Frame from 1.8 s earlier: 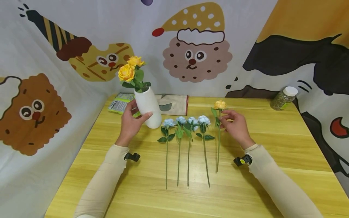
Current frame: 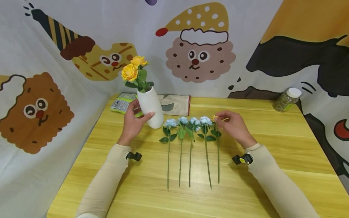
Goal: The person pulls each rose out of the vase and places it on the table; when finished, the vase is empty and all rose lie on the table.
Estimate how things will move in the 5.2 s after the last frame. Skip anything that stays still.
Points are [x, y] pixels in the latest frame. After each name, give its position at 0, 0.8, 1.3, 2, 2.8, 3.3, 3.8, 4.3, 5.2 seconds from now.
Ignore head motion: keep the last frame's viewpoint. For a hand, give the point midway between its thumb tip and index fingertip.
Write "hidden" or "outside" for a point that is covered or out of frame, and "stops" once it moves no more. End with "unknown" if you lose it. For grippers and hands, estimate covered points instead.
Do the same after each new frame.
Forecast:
yellow rose: [134, 81] [134, 81] [134, 81] [134, 80] [138, 78] [147, 73] [164, 68] [186, 64] [221, 78]
right hand: [217, 118] [186, 100] [160, 90] [138, 81] [139, 76] [147, 69] [167, 62] [195, 58] [232, 67]

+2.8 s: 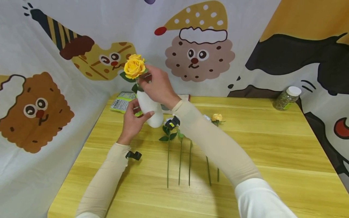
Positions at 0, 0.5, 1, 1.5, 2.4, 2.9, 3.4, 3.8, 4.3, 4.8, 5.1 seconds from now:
yellow rose: [137, 78] [146, 72] [163, 67] [184, 63] [220, 77] [227, 95] [229, 115] [231, 127] [231, 137] [230, 141] [230, 141]
right hand: [138, 75] [146, 68] [166, 61] [193, 57] [231, 66] [234, 82] [234, 101] [235, 112] [235, 123] [233, 128] [233, 128]

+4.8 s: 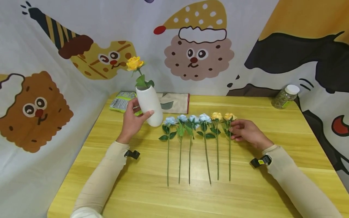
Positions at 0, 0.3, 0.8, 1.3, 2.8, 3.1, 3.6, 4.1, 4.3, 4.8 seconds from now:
yellow rose: [230, 140] [230, 140] [230, 121] stops
yellow rose: [141, 74] [141, 74] [141, 74] [141, 74] [141, 74] [140, 77] [144, 76] [153, 67] [159, 65] [178, 63]
right hand: [232, 127] [232, 126] [235, 118] [216, 109] [145, 77] [140, 80] [143, 75] [154, 60] [161, 57] [183, 53]

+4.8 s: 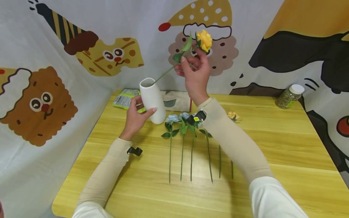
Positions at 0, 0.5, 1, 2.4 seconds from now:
yellow rose: [183, 60] [205, 63] [217, 74] [246, 128]
right hand: [188, 51] [214, 57] [226, 65] [249, 116]

